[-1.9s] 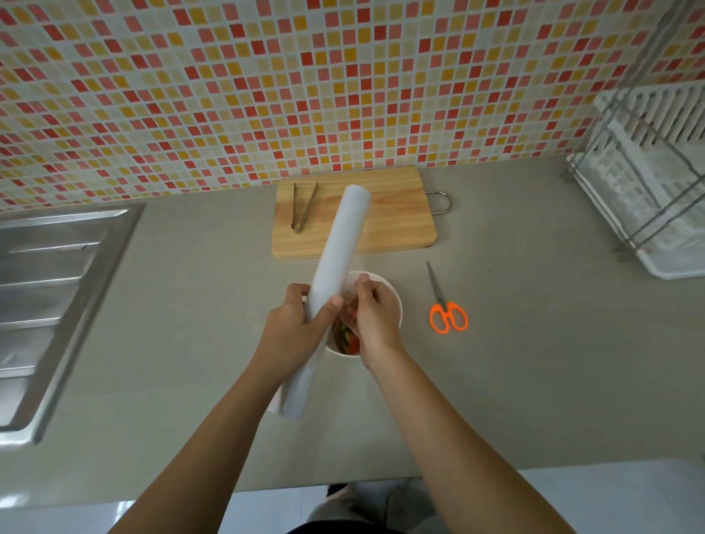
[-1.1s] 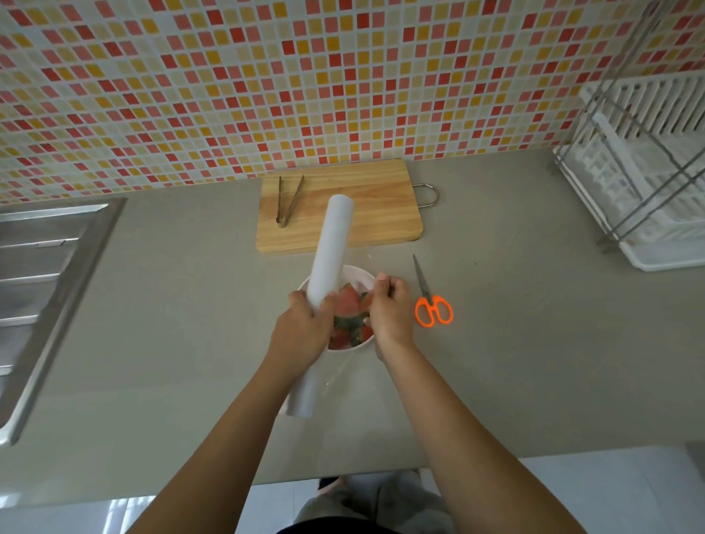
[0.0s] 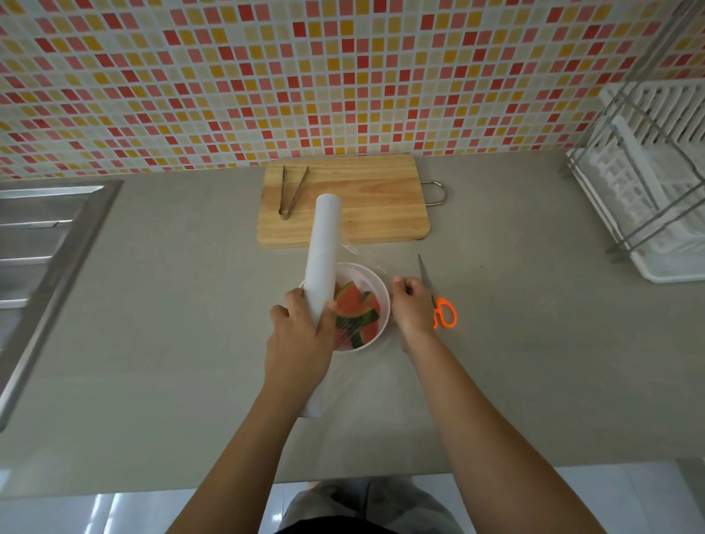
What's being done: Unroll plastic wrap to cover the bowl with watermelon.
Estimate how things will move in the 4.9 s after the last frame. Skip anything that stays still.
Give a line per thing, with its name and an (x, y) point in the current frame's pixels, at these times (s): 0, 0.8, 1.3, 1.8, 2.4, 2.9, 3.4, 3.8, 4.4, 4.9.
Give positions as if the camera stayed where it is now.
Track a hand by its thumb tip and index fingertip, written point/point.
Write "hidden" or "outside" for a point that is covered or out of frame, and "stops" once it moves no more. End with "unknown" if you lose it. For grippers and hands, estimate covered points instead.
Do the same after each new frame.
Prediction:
white roll of plastic wrap: (318, 302) (315, 309) (305, 307) (291, 307) (278, 308) (288, 313) (296, 302) (293, 278) stops
white bowl of watermelon slices: (347, 307) (347, 307) (340, 308) (342, 308) (340, 308) (346, 307) (355, 300) (350, 276) (355, 266) (353, 265)
left hand: (329, 302)/(302, 295) (321, 317)/(304, 312) (314, 314)/(287, 304) (304, 307)/(280, 324) (283, 317)/(268, 335) (296, 319)/(280, 338) (293, 312)/(295, 328) (294, 285)/(292, 299) (290, 295)/(290, 305) (286, 310)/(285, 304)
right hand: (398, 279)/(390, 291) (389, 297)/(390, 287) (382, 275)/(369, 282) (384, 275)/(370, 285) (384, 275)/(372, 295) (390, 273)/(382, 295) (399, 266)/(389, 286) (395, 242)/(384, 262) (397, 234)/(389, 251) (398, 236)/(390, 252)

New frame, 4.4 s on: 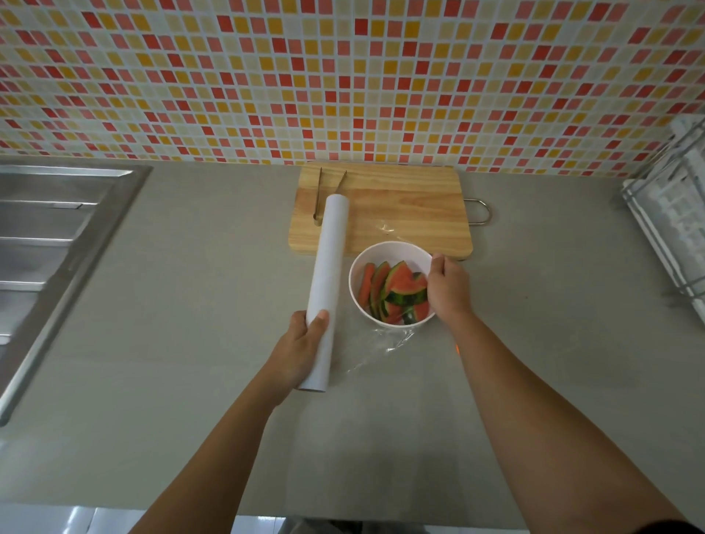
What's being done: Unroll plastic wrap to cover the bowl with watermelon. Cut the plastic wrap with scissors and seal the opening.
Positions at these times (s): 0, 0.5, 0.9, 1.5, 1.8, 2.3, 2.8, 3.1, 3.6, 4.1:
orange-handled scissors: (457, 347) (457, 347) (457, 347) (483, 338) (495, 332) (367, 408) (341, 497) (332, 508) (323, 465) (317, 451)
left hand: (324, 311)/(320, 319) (318, 326)/(315, 317) stops
right hand: (441, 254)/(428, 271) (442, 256)/(429, 272) (439, 255)/(421, 268) (472, 337)/(488, 338) (483, 329)/(491, 329) (363, 381)/(363, 363) (332, 461)/(344, 448) (323, 473)/(332, 464) (317, 441)/(324, 441) (314, 434)/(320, 433)

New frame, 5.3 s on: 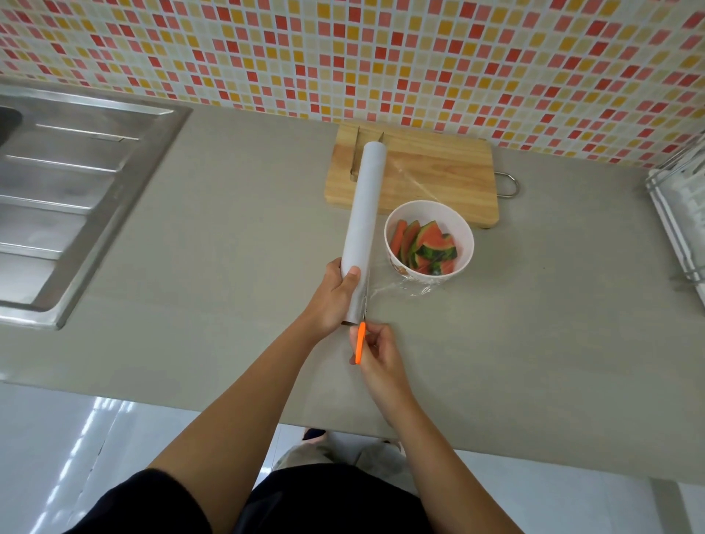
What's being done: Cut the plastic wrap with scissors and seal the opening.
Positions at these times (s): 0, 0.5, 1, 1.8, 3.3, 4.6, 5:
white roll of plastic wrap: (361, 230) (360, 227) (357, 233) (342, 239) (325, 245) (313, 251) (307, 247)
orange-handled scissors: (363, 322) (363, 307) (365, 283) (355, 261) (347, 268) (344, 237) (341, 223)
left hand: (355, 264)/(350, 259) (351, 263)/(347, 253) (346, 269)/(343, 259) (328, 273)/(329, 265) (308, 281)/(317, 274) (295, 287)/(305, 277) (289, 282)/(299, 274)
right hand: (349, 330)/(353, 334) (351, 312)/(353, 317) (355, 288)/(356, 294) (343, 266)/(346, 271) (333, 270)/(334, 275) (330, 236)/(332, 249) (328, 222)/(327, 233)

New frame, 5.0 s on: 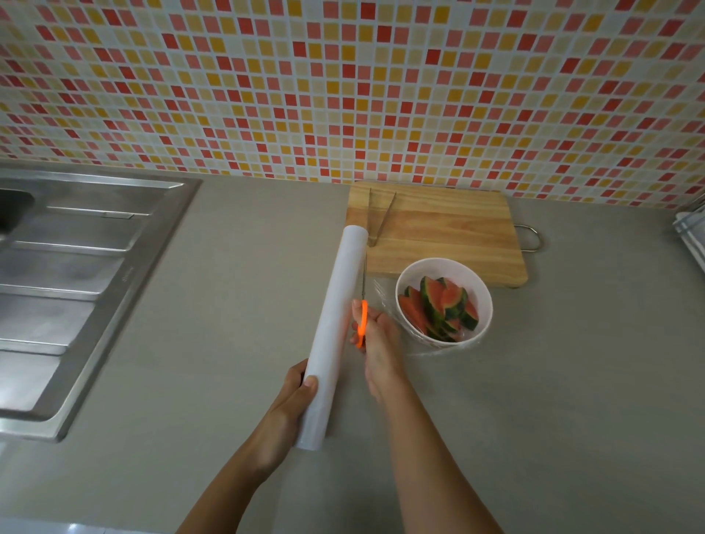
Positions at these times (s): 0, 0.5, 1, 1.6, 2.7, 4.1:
white roll of plastic wrap: (331, 333) (323, 329) (299, 327) (251, 347) (253, 347) (255, 352)
white bowl of watermelon slices: (444, 302) (444, 302) (444, 302) (444, 302) (444, 302) (430, 359)
orange-handled scissors: (365, 301) (361, 280) (349, 257) (315, 354) (302, 371) (301, 372)
left hand: (314, 377)/(323, 361) (307, 373)/(313, 356) (274, 372)/(288, 354) (232, 388)/(240, 376) (233, 391)/(206, 365) (375, 301)/(406, 329)
right hand: (350, 301)/(349, 312) (347, 278)/(347, 294) (334, 258)/(332, 269) (300, 368)/(311, 372) (297, 372)/(307, 362) (499, 306)/(454, 341)

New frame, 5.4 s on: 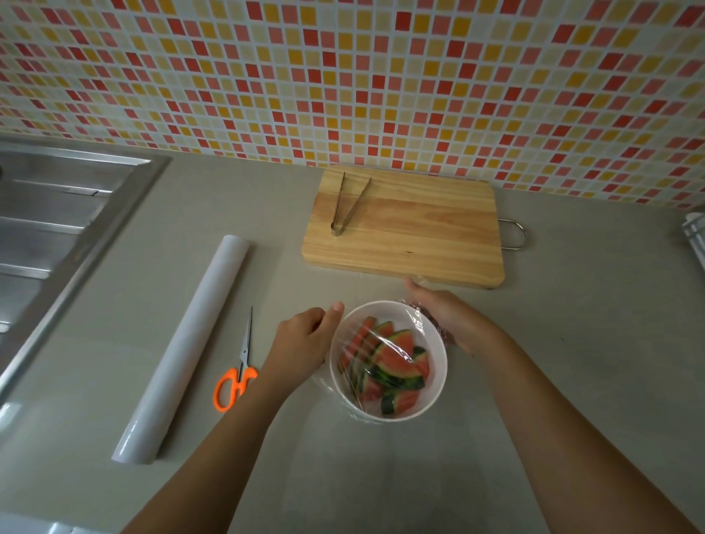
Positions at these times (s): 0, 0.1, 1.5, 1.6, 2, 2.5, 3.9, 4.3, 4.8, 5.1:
left hand: (335, 300)/(331, 338) (332, 301)/(326, 334) (338, 309)/(357, 294) (341, 307)/(362, 295) (330, 312)/(355, 310) (382, 270)/(386, 317) (345, 277)/(361, 308) (347, 288)/(349, 317) (336, 284)/(342, 310) (350, 302)/(354, 319)
right hand: (398, 275)/(388, 310) (403, 277)/(389, 306) (413, 286)/(414, 299) (414, 285)/(411, 299) (399, 280)/(390, 284) (449, 261)/(419, 288) (419, 297)/(402, 313) (420, 298)/(402, 308) (424, 295)/(407, 305) (427, 301)/(408, 311)

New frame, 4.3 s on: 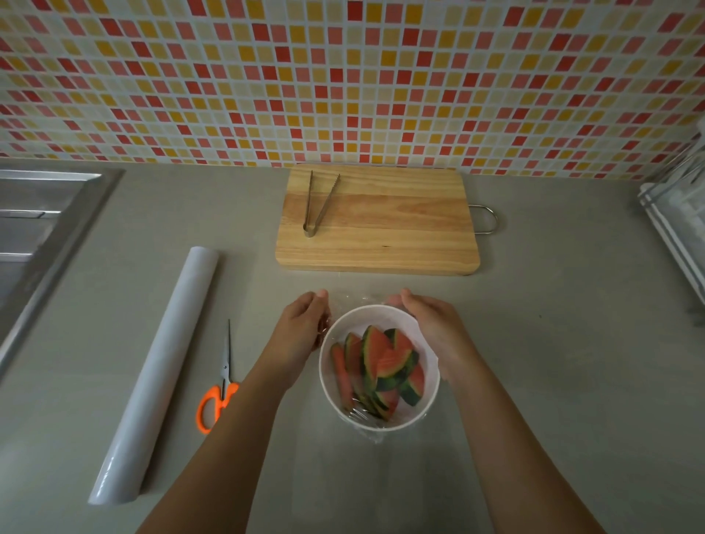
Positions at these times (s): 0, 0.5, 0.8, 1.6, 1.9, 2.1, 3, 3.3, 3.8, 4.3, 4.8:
white bowl of watermelon slices: (379, 368) (377, 365) (376, 365) (377, 365) (378, 366) (377, 367) (381, 370) (380, 374) (379, 381) (380, 381) (376, 384)
left hand: (326, 289)/(331, 318) (315, 287)/(324, 313) (331, 303)/(336, 320) (295, 305)/(289, 294) (340, 307)/(358, 293) (331, 297)/(368, 310) (321, 322)/(333, 380) (316, 281)/(335, 299) (354, 304)/(368, 330) (361, 310)/(361, 326) (362, 308)/(361, 328)
right hand: (400, 292)/(384, 304) (404, 288)/(388, 300) (408, 293)/(390, 306) (404, 293)/(387, 303) (404, 293)/(386, 304) (406, 291)/(390, 302) (414, 283)/(384, 297) (435, 301)/(418, 319) (403, 310)/(399, 330) (405, 327)/(404, 336) (408, 334)/(410, 347)

